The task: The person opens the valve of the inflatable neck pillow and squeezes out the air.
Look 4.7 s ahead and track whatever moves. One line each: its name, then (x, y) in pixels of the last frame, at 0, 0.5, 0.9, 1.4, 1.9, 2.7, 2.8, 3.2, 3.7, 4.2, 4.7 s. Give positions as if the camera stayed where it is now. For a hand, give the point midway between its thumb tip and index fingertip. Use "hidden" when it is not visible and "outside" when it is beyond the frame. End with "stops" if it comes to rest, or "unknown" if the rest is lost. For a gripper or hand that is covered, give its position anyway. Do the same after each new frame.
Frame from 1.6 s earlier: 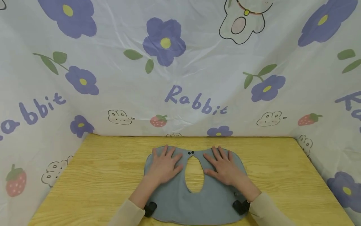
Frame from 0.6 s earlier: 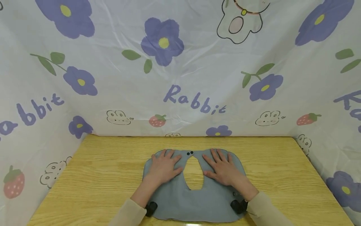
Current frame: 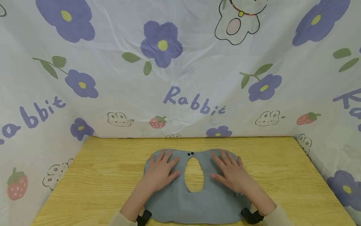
left hand: (175, 164) (175, 168) (176, 168) (175, 168) (173, 172) (174, 175) (174, 175) (173, 176) (179, 199) (181, 208) (181, 210)
right hand: (206, 164) (206, 172) (206, 172) unknown

